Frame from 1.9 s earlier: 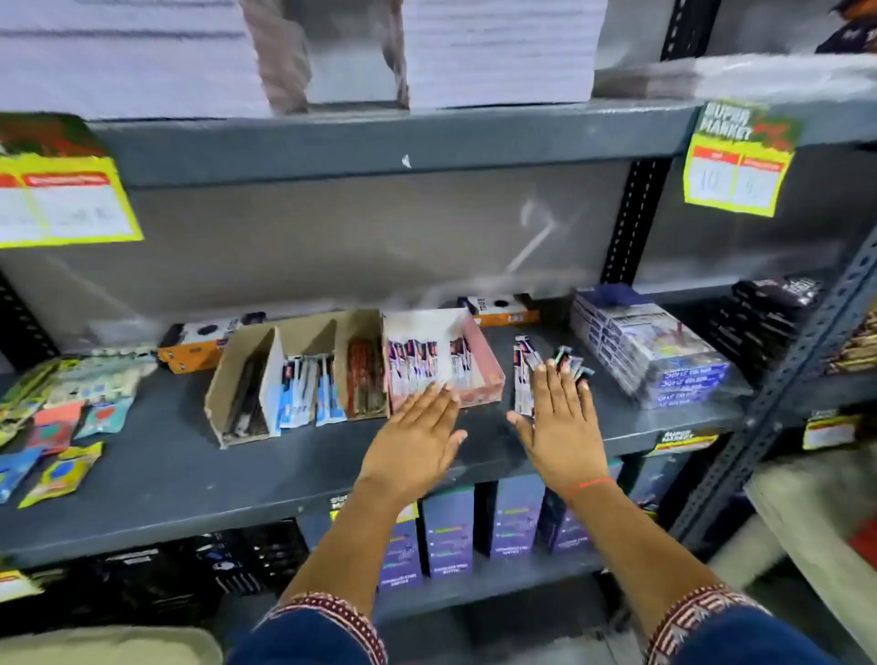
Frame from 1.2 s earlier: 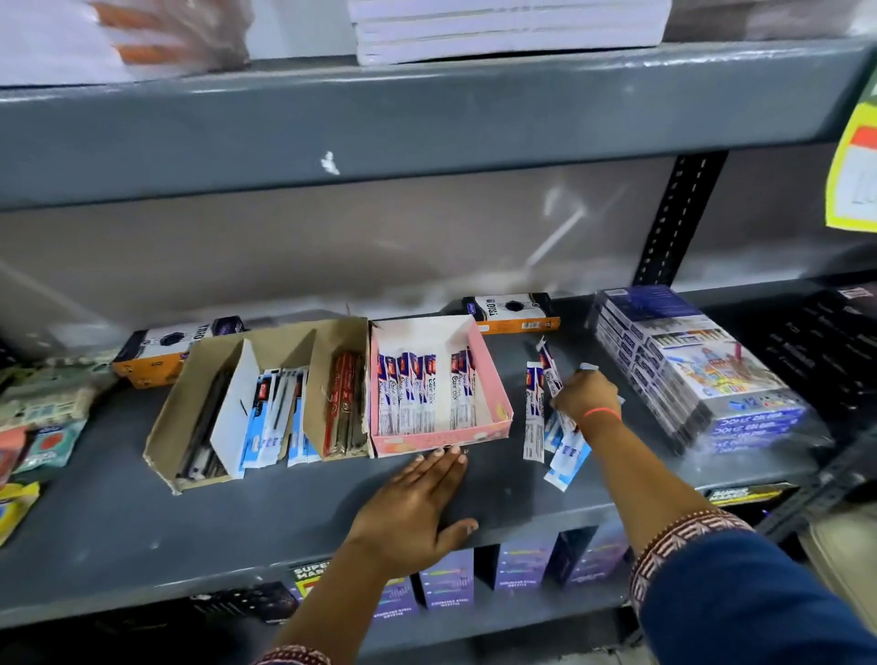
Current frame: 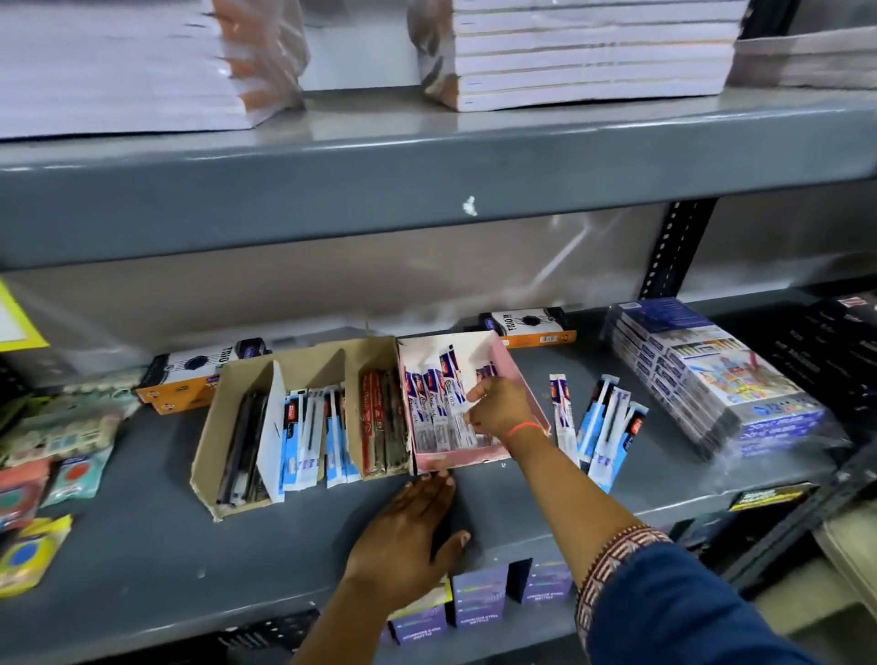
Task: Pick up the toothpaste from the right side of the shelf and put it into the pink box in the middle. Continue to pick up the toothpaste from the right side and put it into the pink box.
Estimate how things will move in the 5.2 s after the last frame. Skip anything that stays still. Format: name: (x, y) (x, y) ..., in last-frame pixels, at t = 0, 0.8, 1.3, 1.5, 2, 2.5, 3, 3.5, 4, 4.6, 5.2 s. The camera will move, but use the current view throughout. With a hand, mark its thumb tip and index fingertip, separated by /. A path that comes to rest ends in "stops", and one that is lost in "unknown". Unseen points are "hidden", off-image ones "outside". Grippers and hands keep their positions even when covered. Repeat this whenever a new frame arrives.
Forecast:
white and purple toothpaste packet: (563, 418) (563, 421) (575, 359) (525, 372) (495, 381) (488, 395) (499, 404) (499, 404) (499, 404) hidden hidden
light blue toothpaste packet: (610, 432) (610, 432) (610, 432) (610, 432) (610, 432) (610, 432) (640, 447) (629, 419) (590, 390) (554, 400) (375, 434)
left hand: (466, 523)/(454, 464) (464, 522)/(453, 464) (464, 523)/(453, 464) (465, 523)/(452, 465) (465, 522)/(454, 463) (466, 522)/(453, 463) (465, 521)/(455, 463) (464, 523)/(451, 465) (465, 521)/(453, 464) (464, 522)/(453, 464) (365, 539)/(353, 490)
right hand: (473, 410)/(462, 407) (573, 420)/(574, 420) (544, 391)/(554, 386) (513, 391)/(504, 394) (492, 405)/(496, 403) (497, 406)/(493, 402) (597, 435)/(627, 414) (607, 431)/(607, 433) (556, 388)/(555, 407) (515, 407)/(512, 405) (399, 441)/(395, 417)

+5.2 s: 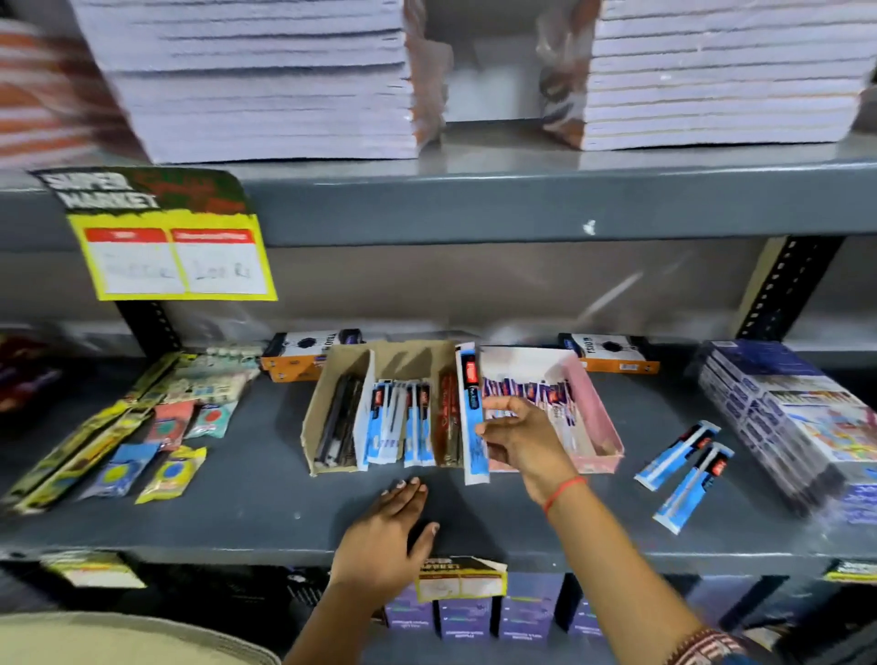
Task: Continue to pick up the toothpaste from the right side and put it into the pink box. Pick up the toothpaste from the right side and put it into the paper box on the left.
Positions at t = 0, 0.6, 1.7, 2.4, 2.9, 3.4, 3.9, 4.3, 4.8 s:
light blue toothpaste packet: (471, 413) (386, 422) (416, 423) hidden hidden hidden hidden hidden hidden
light blue toothpaste packet: (677, 455) (677, 455) (677, 455) (677, 457) (651, 450) (634, 428) (564, 417) (490, 427) (392, 419)
left hand: (435, 518)/(427, 473) (377, 525)/(373, 503) (467, 516)/(436, 466) (494, 516)/(456, 467) (492, 518)/(456, 467) (494, 519)/(457, 468) (470, 527)/(443, 472) (449, 534)/(426, 475) (360, 509)/(348, 469)
right hand: (477, 434)/(477, 411) (396, 414)/(388, 409) (633, 430)/(652, 408) (686, 467)/(699, 463) (665, 463)/(679, 459) (660, 458)/(675, 451) (561, 450)/(575, 432) (494, 462)/(499, 451) (417, 425)/(402, 419)

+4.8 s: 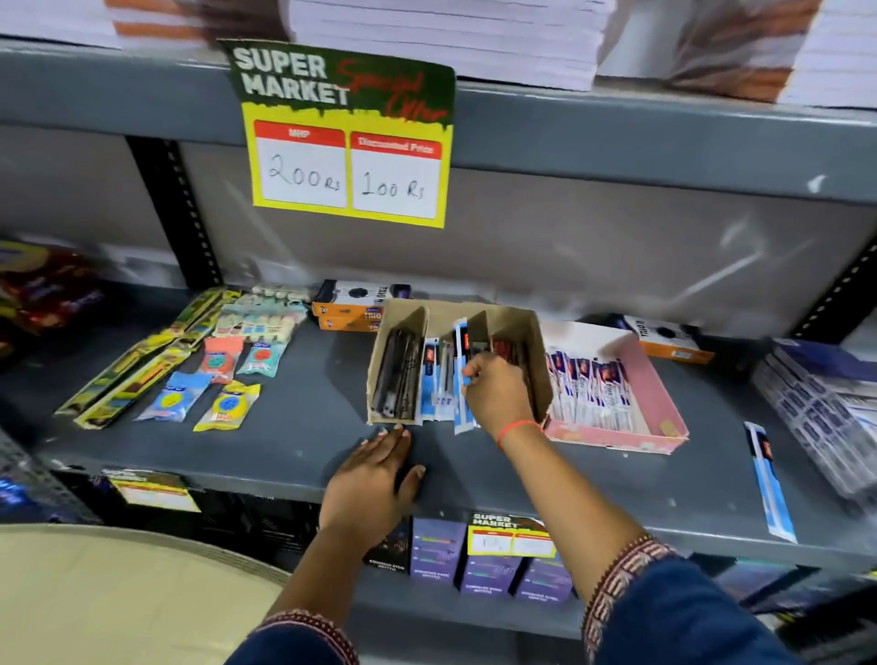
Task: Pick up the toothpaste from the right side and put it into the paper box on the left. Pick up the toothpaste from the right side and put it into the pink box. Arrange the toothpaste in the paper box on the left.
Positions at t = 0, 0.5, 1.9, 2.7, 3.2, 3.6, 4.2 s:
light blue toothpaste packet: (463, 376) (447, 381) (480, 385) hidden hidden hidden hidden
light blue toothpaste packet: (770, 481) (770, 481) (772, 477) (666, 424) (551, 412) (469, 365) (477, 368)
left hand: (419, 461)/(405, 421) (419, 462)/(408, 418) (570, 510)/(543, 445) (573, 512)/(541, 444) (514, 502)/(490, 438) (470, 491)/(445, 430) (446, 486)/(414, 420)
right hand: (482, 385)/(465, 377) (451, 377)/(447, 376) (764, 497)/(774, 503) (643, 458)/(679, 459) (548, 436)/(564, 418) (478, 373)/(466, 369) (472, 382)/(468, 374)

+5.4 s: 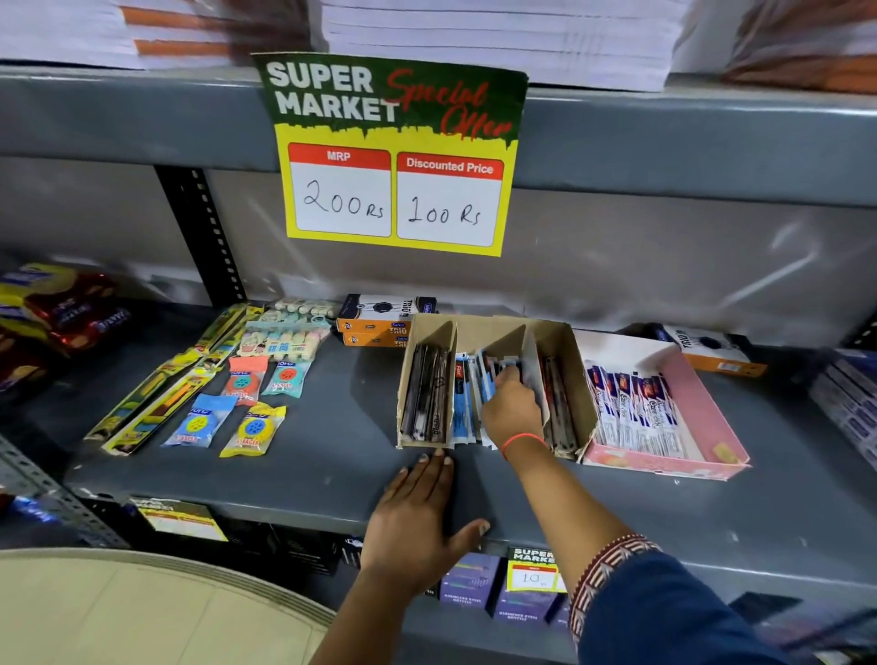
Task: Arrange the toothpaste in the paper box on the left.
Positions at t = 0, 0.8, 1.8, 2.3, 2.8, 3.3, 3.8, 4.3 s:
right hand: (508, 405)/(502, 383) (488, 412)/(490, 394) (476, 410)/(492, 398) (481, 400)/(489, 386) (488, 386)/(486, 395) (507, 395)/(500, 375) (475, 413)/(476, 402) (472, 415)/(499, 386)

